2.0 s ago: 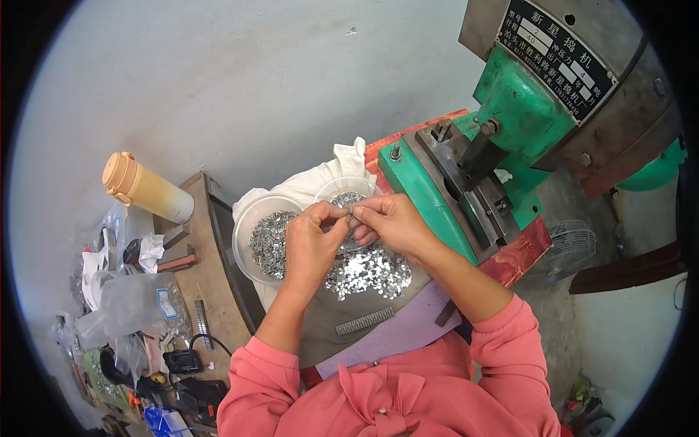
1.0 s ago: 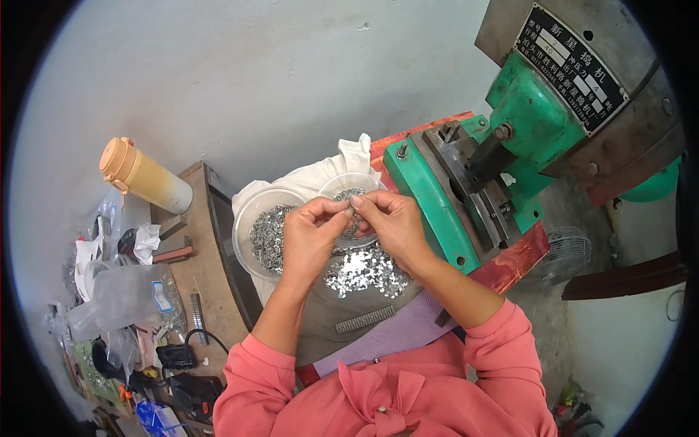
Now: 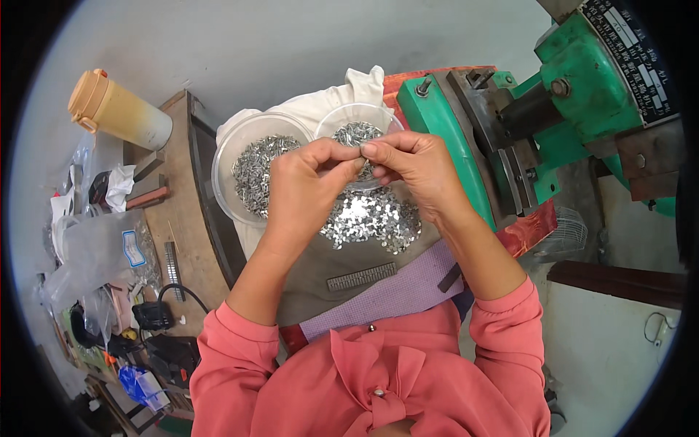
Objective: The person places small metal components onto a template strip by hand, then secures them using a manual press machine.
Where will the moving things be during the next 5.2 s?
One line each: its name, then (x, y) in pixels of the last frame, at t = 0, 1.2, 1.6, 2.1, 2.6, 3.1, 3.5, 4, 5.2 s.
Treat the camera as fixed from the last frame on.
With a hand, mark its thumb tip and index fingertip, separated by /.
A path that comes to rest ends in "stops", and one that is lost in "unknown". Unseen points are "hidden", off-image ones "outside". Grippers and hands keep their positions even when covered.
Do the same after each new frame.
slotted metal template strip: (362, 276) (362, 276) (353, 281) (350, 283) (350, 283) (350, 284) (338, 285) (328, 290) (328, 289)
small metal component: (363, 152) (356, 261) (355, 260) (358, 261) (358, 261) (350, 267) (321, 282) (320, 285) (323, 288)
left hand: (354, 163)/(356, 154) (329, 301)/(326, 285) (346, 290)/(344, 283) (326, 303)/(316, 280) (335, 308)/(349, 286) (316, 306)/(311, 290) (320, 304)/(314, 289) (322, 303)/(317, 291) (324, 302)/(320, 293)
right hand: (362, 144)/(358, 149) (362, 262)/(364, 257) (362, 263)/(363, 257) (364, 264)/(365, 257) (366, 263)/(367, 257) (356, 269)/(358, 264) (327, 283)/(330, 277) stops

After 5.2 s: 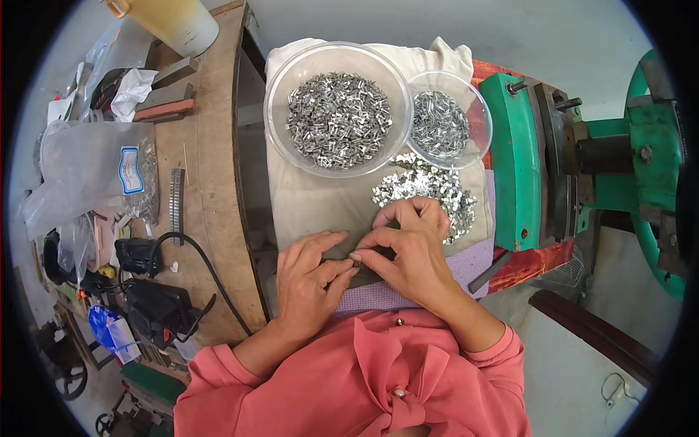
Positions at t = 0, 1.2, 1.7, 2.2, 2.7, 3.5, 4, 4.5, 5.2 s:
slotted metal template strip: (358, 262) hidden (379, 262) stops
right hand: (358, 258)/(365, 248) (382, 259)/(387, 250) (383, 259)/(390, 249) (387, 259)/(396, 249) (387, 259)/(397, 249) (399, 259)/(409, 249) (416, 261)/(421, 251) (405, 265)/(404, 257) (406, 260)/(404, 254)

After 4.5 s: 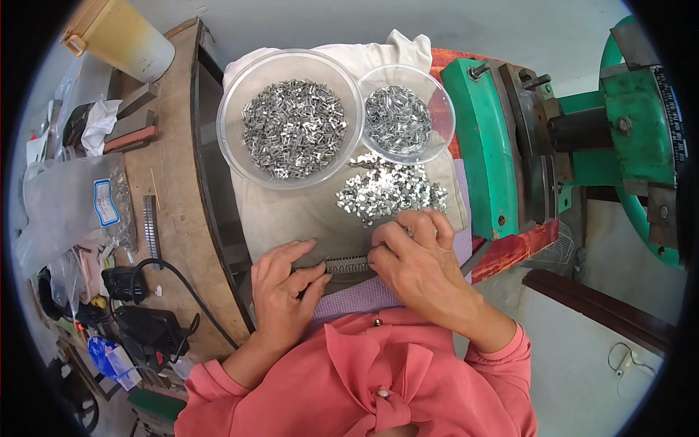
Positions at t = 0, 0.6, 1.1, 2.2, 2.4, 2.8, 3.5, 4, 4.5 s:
slotted metal template strip: (357, 264) (357, 265) hidden (361, 263) (364, 263) (367, 262) (364, 278) (358, 278) (358, 278)
right hand: (380, 266)/(378, 258) (380, 260)/(378, 255) (384, 261)/(385, 255) (390, 260)/(390, 254) (394, 252)/(395, 245) (412, 275)/(417, 249) (410, 271)/(412, 260) (369, 257)/(373, 253) (408, 235)/(412, 228)

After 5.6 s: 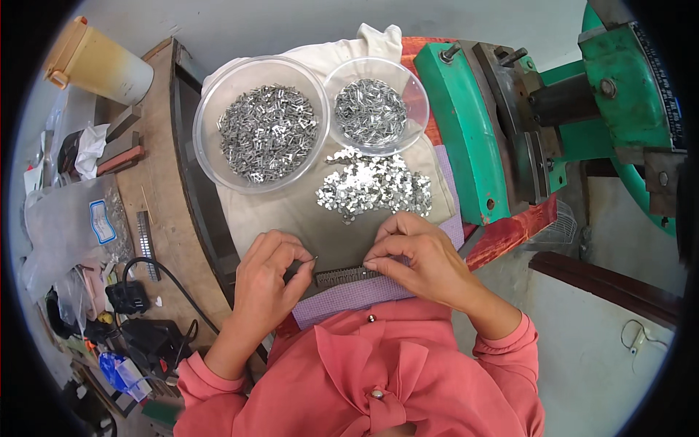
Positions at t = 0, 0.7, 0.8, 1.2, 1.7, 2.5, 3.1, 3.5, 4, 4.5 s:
slotted metal template strip: (352, 275) (352, 275) (352, 275) (352, 275) (352, 275) (348, 275) (347, 276) (335, 278) (320, 280) (366, 253)

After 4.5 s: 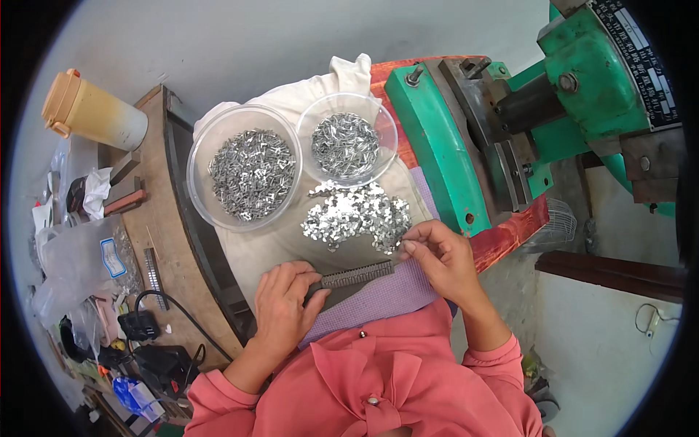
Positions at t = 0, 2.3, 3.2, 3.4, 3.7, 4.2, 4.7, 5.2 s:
slotted metal template strip: (356, 275) (338, 271) stops
small metal component: (400, 245) (341, 133) (355, 123) (368, 137) (363, 252) (360, 260) (357, 265) (368, 262)
left hand: (322, 295)/(315, 279) (339, 149)/(334, 126) (348, 139)/(348, 132) (330, 181)/(330, 161) (294, 279)/(290, 265) (298, 294)/(292, 282) stops
right hand: (407, 246)/(404, 240) (342, 128)/(340, 129) (359, 118)/(355, 121) (371, 144)/(376, 140) (371, 248)/(372, 241) (366, 261)/(369, 253) (364, 265)/(368, 254) (374, 263)/(377, 254)

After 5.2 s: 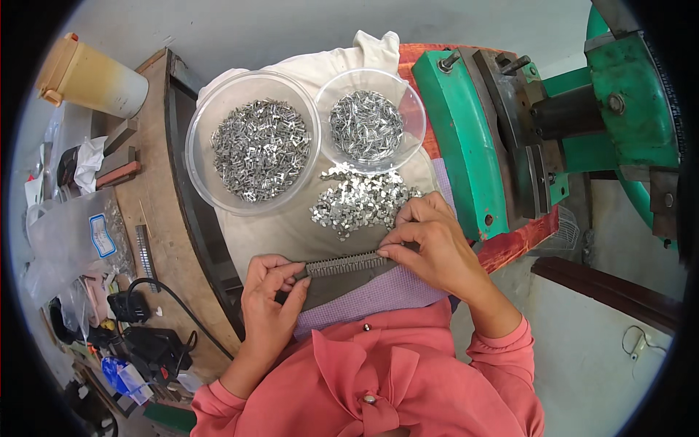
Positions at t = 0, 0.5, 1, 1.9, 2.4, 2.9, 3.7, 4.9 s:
slotted metal template strip: (345, 263) (343, 262) (346, 262) (355, 260) (348, 263) (347, 261) (380, 260) (515, 205)
flat gray metal bar: (457, 273) (457, 273) (436, 272) (394, 269) (349, 264) (352, 267) (396, 266) (539, 217)
left hand: (303, 282)/(299, 265) (306, 282)/(298, 265) (311, 287)/(305, 268) (308, 271)/(302, 274) (314, 269)/(303, 276) (321, 277)/(309, 281) (338, 271)/(346, 257) (506, 198)/(530, 184)
right hand: (384, 254)/(388, 245) (390, 178)/(394, 168) (445, 280)/(443, 262) (416, 277)/(419, 256) (377, 270)/(372, 252) (382, 277)/(378, 254) (422, 274)/(429, 257) (522, 238)/(534, 235)

